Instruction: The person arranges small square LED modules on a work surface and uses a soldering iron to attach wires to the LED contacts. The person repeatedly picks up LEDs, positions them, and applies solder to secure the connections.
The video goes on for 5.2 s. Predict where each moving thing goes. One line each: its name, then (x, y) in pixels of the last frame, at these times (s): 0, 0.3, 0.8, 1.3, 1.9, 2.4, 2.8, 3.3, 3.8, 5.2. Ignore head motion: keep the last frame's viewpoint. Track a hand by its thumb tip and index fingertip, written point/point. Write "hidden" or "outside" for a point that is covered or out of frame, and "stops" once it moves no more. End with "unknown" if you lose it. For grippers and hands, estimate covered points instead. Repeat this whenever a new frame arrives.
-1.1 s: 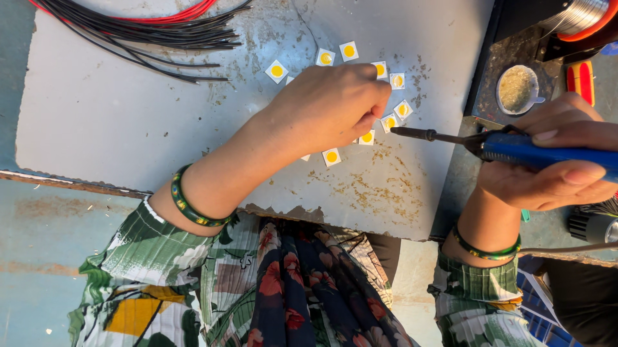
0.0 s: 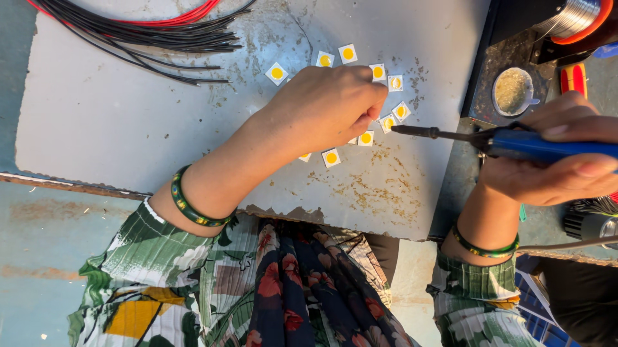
blue soldering iron: (512, 145) (505, 144) (514, 175) (507, 173) (499, 171) (495, 156) (520, 165) (505, 153) (494, 156) (491, 165)
thin silver solder wire: (308, 40) (308, 41) (304, 34) (303, 48) (304, 49) (294, 45) (283, 41) (292, 45) (295, 45) (298, 46)
left hand: (368, 113)/(364, 111) (369, 116)/(365, 114) (366, 125)/(366, 122) (378, 125)/(372, 115) (376, 123)/(369, 117) (372, 105)/(368, 101) (368, 99)/(364, 93) (362, 121)/(358, 120) (355, 120)/(359, 121) (357, 120)/(358, 120)
right hand: (596, 159)/(565, 143) (582, 167)/(561, 145) (577, 198)/(558, 177) (575, 195)/(556, 174) (557, 188)/(545, 169) (538, 178)/(537, 149) (596, 184)/(584, 165) (574, 163)/(564, 134) (557, 166)/(539, 144) (556, 176)/(535, 162)

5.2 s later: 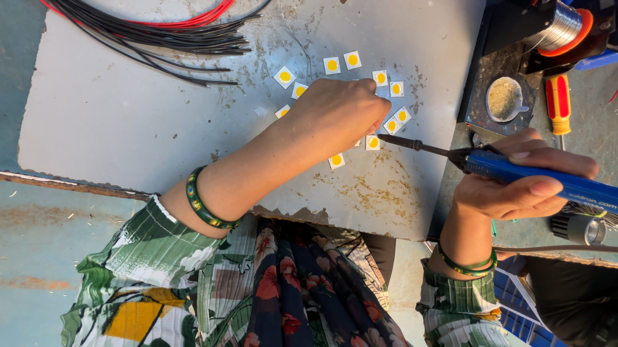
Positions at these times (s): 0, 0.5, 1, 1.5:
blue soldering iron: (491, 166) (489, 163) (491, 162) (506, 161)
thin silver solder wire: (304, 51) (305, 51) (289, 44) (293, 58)
left hand: (360, 123)/(361, 123) (360, 121)/(362, 120) (372, 108)/(368, 104) (353, 135)/(352, 136)
right hand: (552, 175)/(531, 163) (551, 173)/(531, 159) (557, 171)/(539, 155) (576, 177)/(550, 154)

